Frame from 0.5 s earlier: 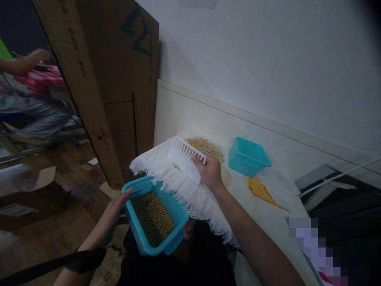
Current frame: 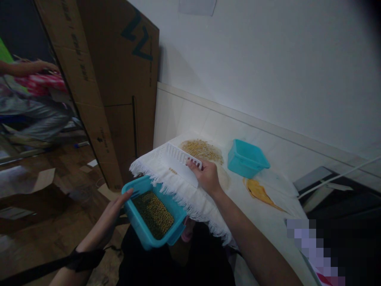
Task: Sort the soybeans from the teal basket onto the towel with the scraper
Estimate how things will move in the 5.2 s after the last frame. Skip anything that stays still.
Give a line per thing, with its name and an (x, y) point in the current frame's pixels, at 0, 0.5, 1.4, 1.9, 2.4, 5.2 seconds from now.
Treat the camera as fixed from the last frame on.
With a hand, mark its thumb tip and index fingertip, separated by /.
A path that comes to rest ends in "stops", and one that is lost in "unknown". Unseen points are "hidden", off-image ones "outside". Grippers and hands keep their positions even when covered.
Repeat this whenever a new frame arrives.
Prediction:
white slotted plastic scraper: (183, 163) (177, 172) (203, 169) (201, 171) (199, 173) (196, 170)
left hand: (133, 185)/(139, 194) (133, 190)/(140, 195) (136, 194)/(142, 197) (137, 194)/(142, 197) unknown
right hand: (188, 161)/(187, 167) (184, 175)/(178, 173) (211, 171)/(209, 171) (209, 173)/(207, 172) (207, 173)/(204, 174) (203, 171)/(201, 172)

